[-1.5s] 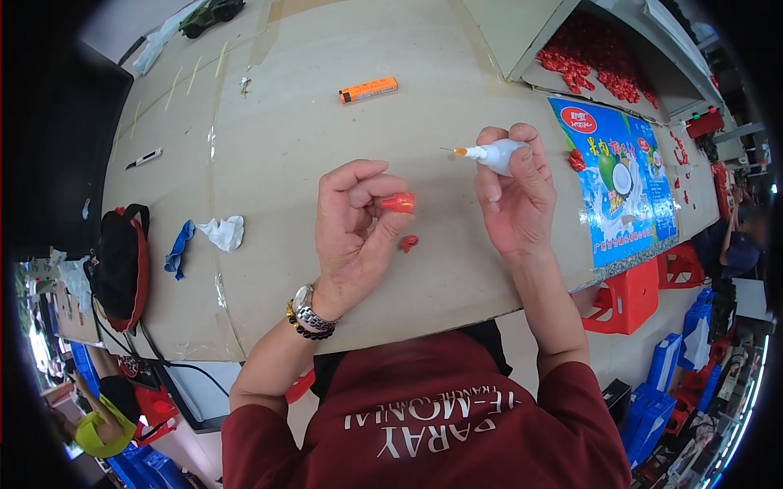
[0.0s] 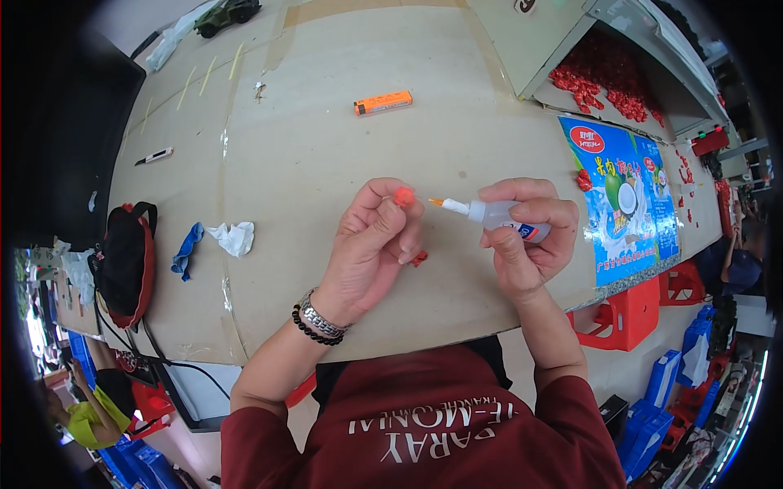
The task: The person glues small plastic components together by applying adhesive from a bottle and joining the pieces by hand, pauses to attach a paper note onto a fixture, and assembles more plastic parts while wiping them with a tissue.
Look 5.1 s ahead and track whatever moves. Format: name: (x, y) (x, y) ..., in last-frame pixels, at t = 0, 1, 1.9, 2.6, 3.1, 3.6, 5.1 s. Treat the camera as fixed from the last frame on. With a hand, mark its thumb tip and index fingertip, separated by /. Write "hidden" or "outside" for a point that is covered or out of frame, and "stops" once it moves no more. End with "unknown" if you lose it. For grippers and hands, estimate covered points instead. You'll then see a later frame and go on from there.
white glue bottle with orange needle tip: (499, 216) (491, 178) (234, 235) (331, 256) (382, 240) (387, 331) (441, 243)
crumpled white tissue: (232, 238) (232, 238) (223, 243) (277, 261) (322, 246) (333, 300) (397, 254)
red plastic cone-shaped part: (404, 197) (384, 199) (222, 317) (250, 283) (312, 284) hidden (362, 254)
left hand: (392, 204)/(404, 195) (360, 202)/(403, 201) (210, 326)/(230, 310) (223, 297)/(262, 250) (277, 299)/(326, 246) (306, 297)/(333, 288) (346, 267)/(371, 244)
right hand: (493, 230)/(516, 208) (471, 199)/(489, 149) (244, 247)/(232, 235) (287, 273)/(290, 247) (330, 245)/(339, 232) (352, 308)/(344, 306) (402, 270)/(393, 236)

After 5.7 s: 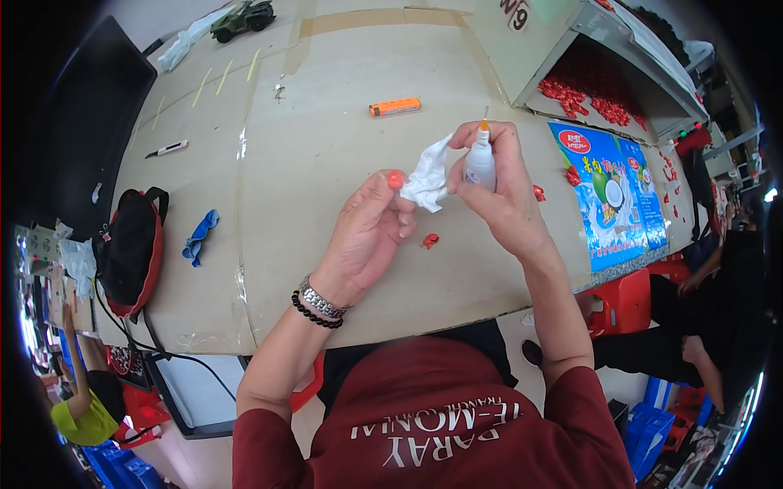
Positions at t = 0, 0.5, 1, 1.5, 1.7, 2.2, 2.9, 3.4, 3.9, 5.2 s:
white glue bottle with orange needle tip: (480, 165) (477, 165) (465, 182) (480, 167) (479, 164) (457, 153) (435, 152) (432, 164) (427, 167) (433, 162)
crumpled white tissue: (427, 177) (416, 183) (415, 205) (417, 179) (375, 156) (325, 183) (354, 190) (365, 205) (369, 208) (371, 209)
red plastic cone-shaped part: (395, 180) (387, 176) (390, 191) (389, 177) (348, 162) (305, 154) (334, 159) (358, 166) (363, 169) (367, 165)
left hand: (382, 174)/(401, 184) (381, 166)/(397, 183) (386, 174)/(394, 192) (371, 159)/(393, 187) (329, 150)/(355, 168) (287, 151)/(311, 156) (318, 149)/(342, 155) (347, 157)/(368, 173) stops
right hand: (462, 186)/(464, 140) (469, 178)/(482, 153) (462, 193)/(473, 175) (471, 183)/(489, 157) (467, 180)/(489, 155) (448, 171)/(465, 140) (434, 165)/(444, 140) (431, 177)/(439, 155) (439, 173)/(432, 163) (437, 171)/(439, 154)

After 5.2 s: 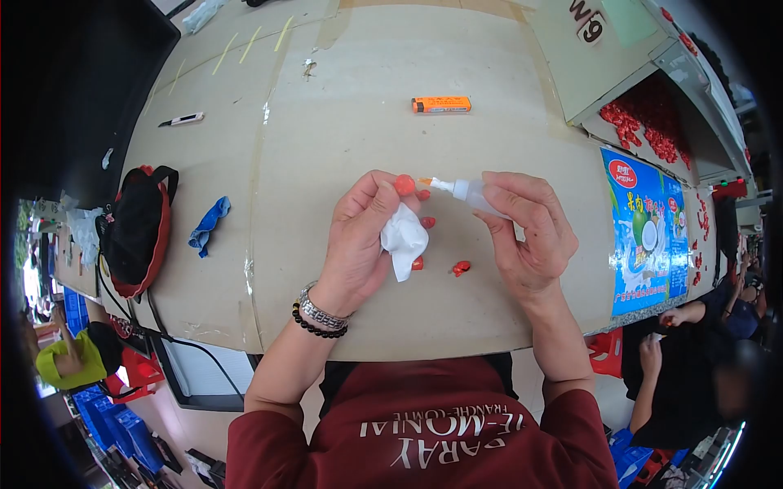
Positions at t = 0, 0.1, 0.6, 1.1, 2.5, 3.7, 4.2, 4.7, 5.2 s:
white glue bottle with orange needle tip: (483, 196) (483, 196) (486, 195) (488, 196) (481, 198) (463, 228) (485, 209) (451, 224) (451, 219)
crumpled white tissue: (404, 238) (404, 238) (403, 236) (403, 236) (406, 243) (389, 242) (395, 247) (395, 243) (374, 239)
red plastic cone-shaped part: (405, 185) (405, 184) (404, 182) (399, 180) (409, 186) (386, 174) (399, 185) (398, 182) (371, 171)
small red plastic part: (427, 222) (427, 222) (427, 222) (427, 222) (427, 222) (427, 222) (446, 207) (453, 202) (460, 196)
left hand: (385, 179)/(409, 191) (387, 180)/(408, 190) (387, 185)/(402, 182) (387, 181)/(401, 180) (391, 179)/(417, 190) (375, 183)/(384, 163) (391, 198)/(391, 173) (391, 194)/(391, 169) (359, 181)/(379, 167)
right hand: (485, 204)/(494, 191) (485, 204)/(494, 191) (498, 204)/(497, 196) (500, 207)/(498, 199) (497, 211)/(495, 195) (442, 223)/(439, 212) (465, 210)/(456, 207) (449, 209)/(426, 196) (451, 209)/(431, 196)

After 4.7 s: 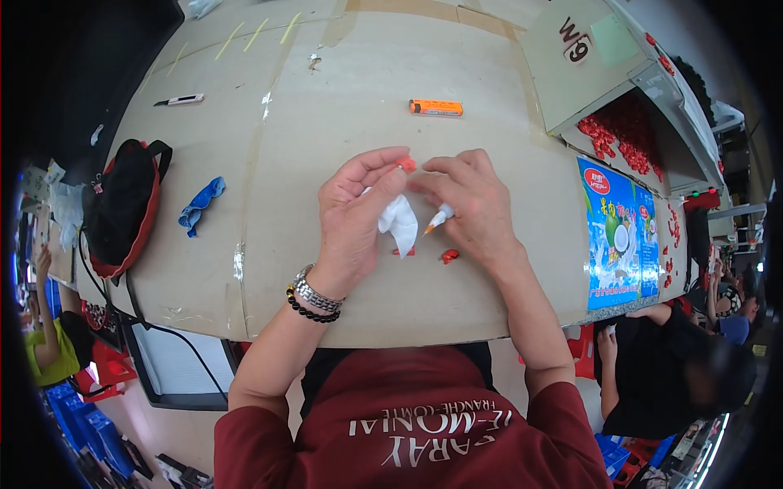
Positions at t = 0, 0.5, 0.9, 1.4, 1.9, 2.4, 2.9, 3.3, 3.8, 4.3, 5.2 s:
white glue bottle with orange needle tip: (445, 211) (444, 208) (506, 188) (507, 189) (509, 196) (511, 200) (508, 204) (511, 199) (509, 193) (508, 203) (496, 212)
crumpled white tissue: (399, 221) (377, 218) (403, 235) (421, 245) (421, 244) (426, 245) (424, 244) (426, 245) (427, 242) (429, 245) (422, 249)
red plastic cone-shaped part: (406, 165) (380, 155) (414, 176) (435, 193) (435, 190) (441, 194) (438, 193) (442, 197) (440, 194) (445, 203) (443, 211)
small red plastic part: (448, 192) (456, 185) (462, 180) (469, 185) (468, 192) (472, 189) (469, 192) (465, 193) (462, 193) (458, 204) (450, 210)
left hand: (400, 175)/(399, 154) (369, 162)/(386, 153) (404, 179)/(414, 168) (429, 197)/(434, 187) (426, 191)/(434, 187) (429, 191)/(437, 187) (427, 192)/(432, 184) (430, 196)/(436, 188) (430, 197)/(435, 188) (436, 207)/(440, 195) (433, 212)/(438, 207)
right hand: (443, 198)/(425, 184) (444, 200)/(427, 185) (462, 183)/(461, 164) (470, 192)/(467, 172) (467, 196)/(465, 179) (468, 196)/(480, 179) (465, 197)/(478, 189) (468, 195)/(477, 186) (467, 197)/(465, 183) (469, 201)/(472, 195) (453, 210)/(468, 207)

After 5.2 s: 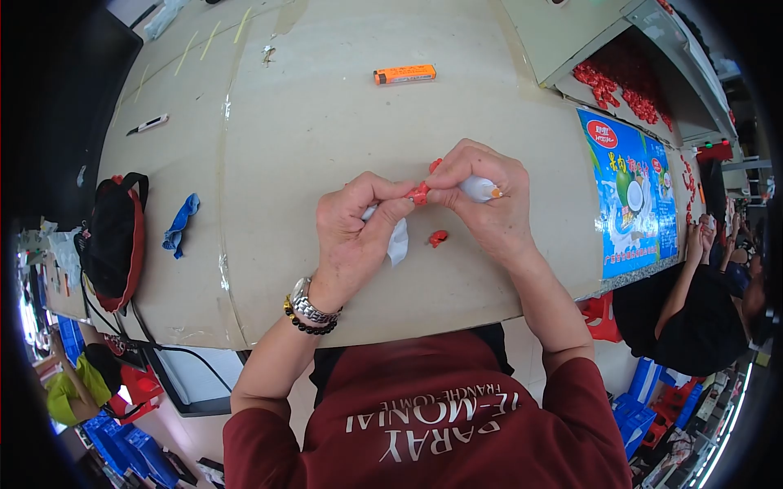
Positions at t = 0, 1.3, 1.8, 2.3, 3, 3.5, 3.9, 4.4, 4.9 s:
white glue bottle with orange needle tip: (478, 187) (478, 169) (478, 175) (478, 175) (473, 182) (465, 193) (462, 197) (468, 201) (467, 207)
red plastic cone-shaped part: (415, 194) (412, 186) (413, 190) (413, 185) (409, 177) (409, 184) stops
small red plastic part: (423, 192) (425, 180) (424, 187) (425, 180) (419, 177) (417, 184) stops
left hand: (404, 197)/(409, 190) (401, 189)/(398, 183) (405, 194)/(403, 191) (400, 179)/(400, 169) (400, 183)/(404, 178) (398, 188)/(403, 190) stops
right hand: (427, 191)/(443, 186) (428, 182)/(432, 170) (427, 190)/(434, 181) (428, 186)/(435, 177) (424, 178)/(433, 171) (423, 192)/(438, 188) (420, 193)/(428, 187) (419, 194)/(436, 189) (425, 194)/(432, 182)

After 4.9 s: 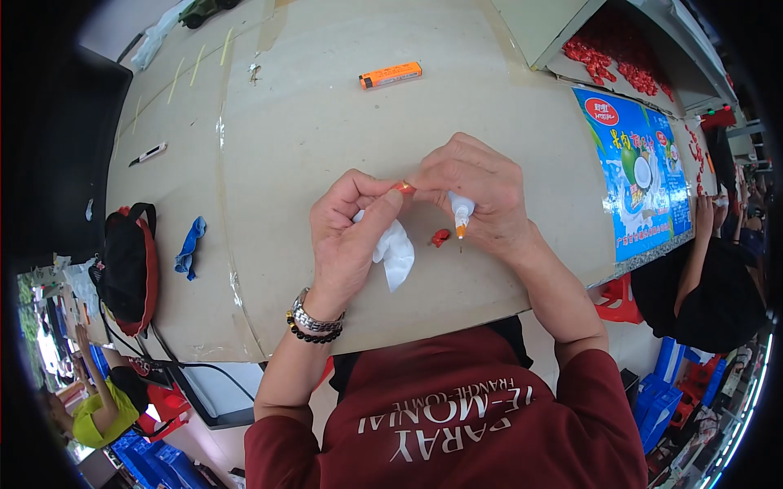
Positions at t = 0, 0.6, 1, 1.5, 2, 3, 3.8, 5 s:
white glue bottle with orange needle tip: (461, 205) (455, 215) (455, 218) (454, 211) (461, 178) (534, 137) (530, 170) (503, 147)
crumpled white tissue: (394, 253) (390, 253) (390, 254) (390, 252) (385, 251) (322, 218) (264, 212) (264, 212)
red plastic cone-shaped part: (401, 188) (402, 193) (403, 195) (402, 192) (398, 187) (475, 152) hidden hidden
small red plastic part: (410, 188) (408, 194) (409, 198) (408, 193) (408, 181) (486, 143) hidden hidden
red plastic cone-shaped part: hidden hidden hidden hidden hidden (356, 199) hidden (383, 160)
left hand: (392, 196)/(393, 194) (394, 196)/(394, 196) (396, 198)/(394, 200) (396, 195)/(396, 195) (385, 183)/(395, 189) (313, 162)/(299, 154) (373, 202)/(376, 189) (365, 164)/(386, 154)
right hand: (418, 197)/(421, 184) (414, 205)/(420, 190) (419, 204)/(423, 195) (414, 203)/(417, 189) (417, 184)/(415, 175) (497, 144)/(495, 139) (499, 179)/(499, 160) (498, 156)/(508, 127)

